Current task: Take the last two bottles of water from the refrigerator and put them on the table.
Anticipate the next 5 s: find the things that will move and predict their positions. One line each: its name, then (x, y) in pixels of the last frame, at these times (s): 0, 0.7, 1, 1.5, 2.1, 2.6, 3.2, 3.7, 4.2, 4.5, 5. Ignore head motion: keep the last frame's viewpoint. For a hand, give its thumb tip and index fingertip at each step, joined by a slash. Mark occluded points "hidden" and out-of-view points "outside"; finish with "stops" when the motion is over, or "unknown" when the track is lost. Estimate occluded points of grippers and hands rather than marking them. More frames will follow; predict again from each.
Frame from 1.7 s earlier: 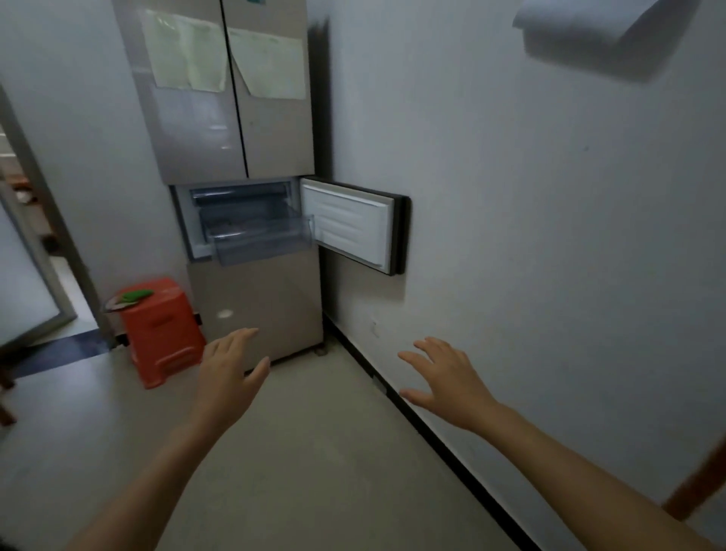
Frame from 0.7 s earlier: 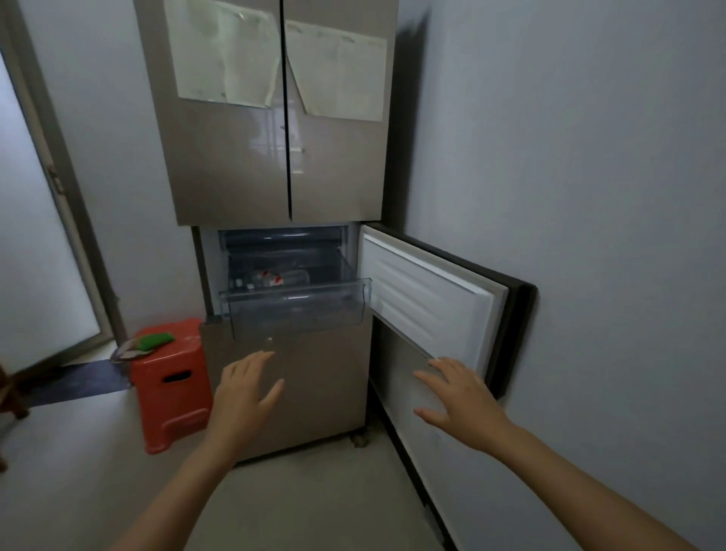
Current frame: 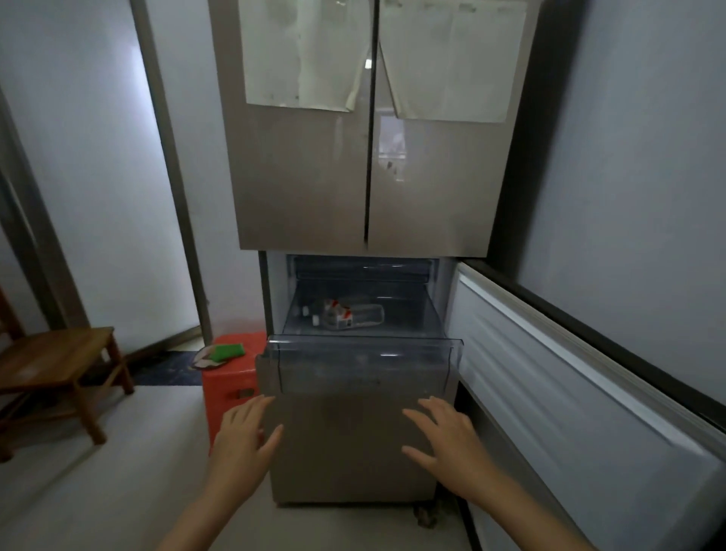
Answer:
clear water bottle with red label: (352, 317) (352, 317) (352, 317) (353, 312) (356, 316) (383, 312) (378, 315) (376, 317) (376, 316) (363, 283) (306, 281)
clear water bottle with red label: (337, 307) (337, 307) (337, 307) (337, 307) (337, 307) (339, 310) (334, 308) (329, 323) (332, 317) (321, 281) (255, 302)
left hand: (281, 424)/(272, 399) (306, 320)/(301, 306) (310, 312)/(304, 305) (309, 308)/(298, 313) (320, 314)/(314, 314) (317, 311)/(314, 299) (331, 293)/(326, 282) (343, 320)/(317, 302) (342, 316)/(323, 299) (330, 285)/(307, 264) (249, 316)/(232, 284)
right hand: (406, 448)/(400, 401) (364, 319)/(374, 312) (364, 318)/(364, 304) (344, 323)/(334, 303) (365, 335)/(363, 312) (372, 317)/(383, 300) (368, 319)/(380, 301) (368, 321)/(379, 302) (369, 319)/(378, 299) (357, 293)/(363, 268) (298, 303)/(297, 265)

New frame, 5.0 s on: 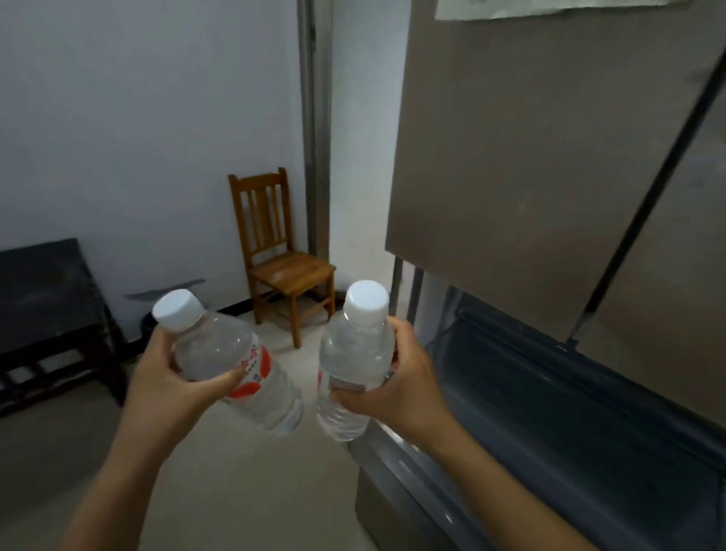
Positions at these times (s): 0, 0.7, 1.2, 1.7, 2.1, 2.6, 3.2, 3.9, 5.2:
clear water bottle with red label: (354, 364) (71, 532) outside hidden hidden hidden outside outside outside
clear water bottle with red label: (233, 364) outside hidden hidden hidden hidden hidden outside outside
left hand: (246, 371)/(217, 319) outside unknown
right hand: (324, 393)/(362, 325) outside/(75, 472) outside unknown

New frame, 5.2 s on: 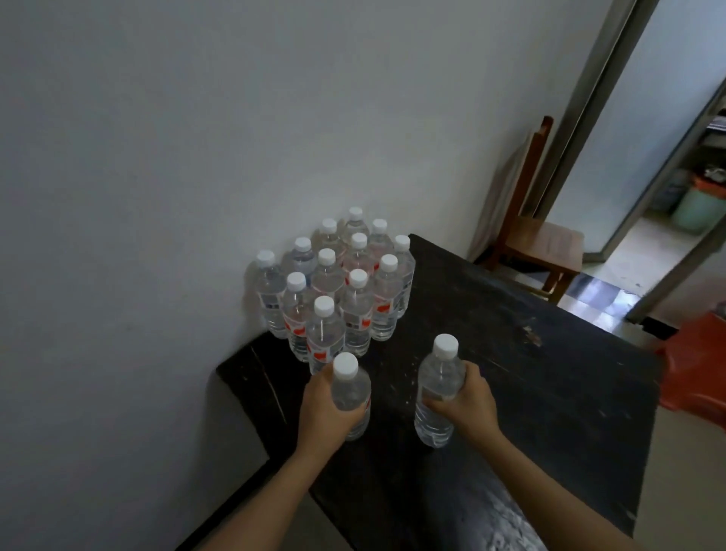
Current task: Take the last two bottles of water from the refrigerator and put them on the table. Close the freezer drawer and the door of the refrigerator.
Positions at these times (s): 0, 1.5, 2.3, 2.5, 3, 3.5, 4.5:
clear water bottle with red label: (439, 392) (383, 321) (383, 321) (383, 321) hidden hidden hidden
clear water bottle with red label: (349, 396) (351, 367) (351, 367) (351, 367) hidden hidden hidden
left hand: (373, 400)/(354, 371) (350, 383)/(329, 350) (336, 461)/(354, 439) outside unknown
right hand: (423, 396)/(449, 367) (421, 369)/(444, 334) outside outside unknown

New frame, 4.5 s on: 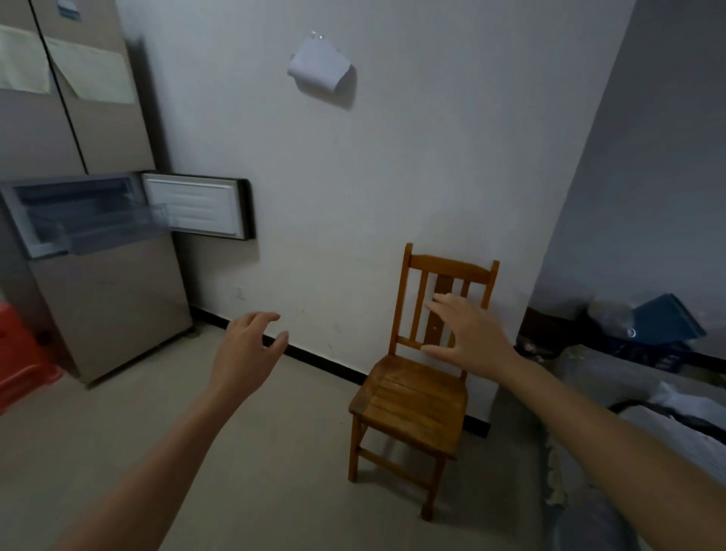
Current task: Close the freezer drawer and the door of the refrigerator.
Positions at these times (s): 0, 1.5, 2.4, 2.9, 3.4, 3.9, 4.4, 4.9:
left hand: (283, 331)/(275, 313) (241, 247)/(233, 240) (168, 243)/(160, 238) (136, 236)/(131, 233) (137, 227)/(132, 226) (140, 238)/(133, 238) (110, 243)/(98, 227) (94, 230)/(78, 223)
right hand: (417, 344)/(420, 295) (316, 238)/(312, 221) (241, 226)/(233, 212) (204, 221)/(198, 209) (193, 213)/(188, 204) (177, 224)/(169, 216) (154, 229)/(144, 221) (152, 229)/(139, 214)

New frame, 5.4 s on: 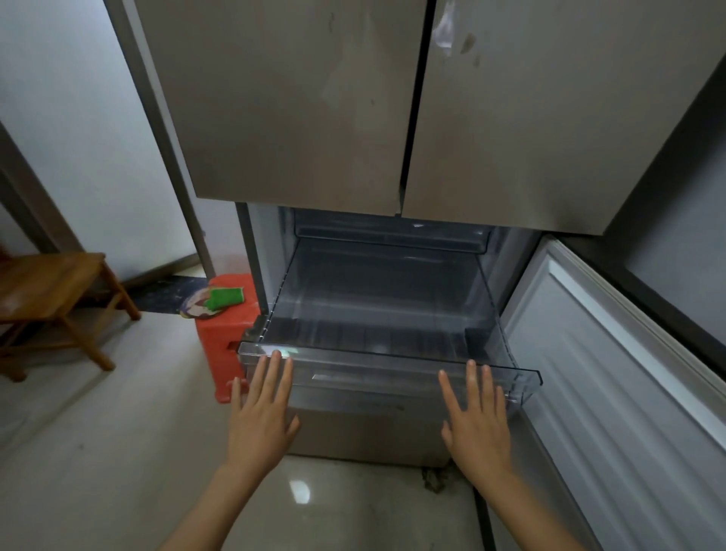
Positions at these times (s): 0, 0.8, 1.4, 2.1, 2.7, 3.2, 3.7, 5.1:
clear plastic freezer drawer: (388, 336) (391, 332) (387, 300) (381, 273) (367, 274) stops
freezer door with white lining: (624, 398) (624, 398) (624, 398) (624, 398) (624, 398) (624, 398) (652, 452) (446, 413)
left hand: (299, 429)/(284, 351) (311, 430)/(293, 354) (322, 337)/(305, 286) (329, 291)/(315, 247) (324, 293)/(314, 248) (375, 327)/(363, 276) outside/(582, 480) outside
right hand: (445, 439)/(448, 360) (456, 422)/(451, 349) (437, 353)/(437, 295) (425, 287)/(427, 252) (429, 302)/(434, 265) (539, 397)/(549, 338) outside outside/(497, 500)

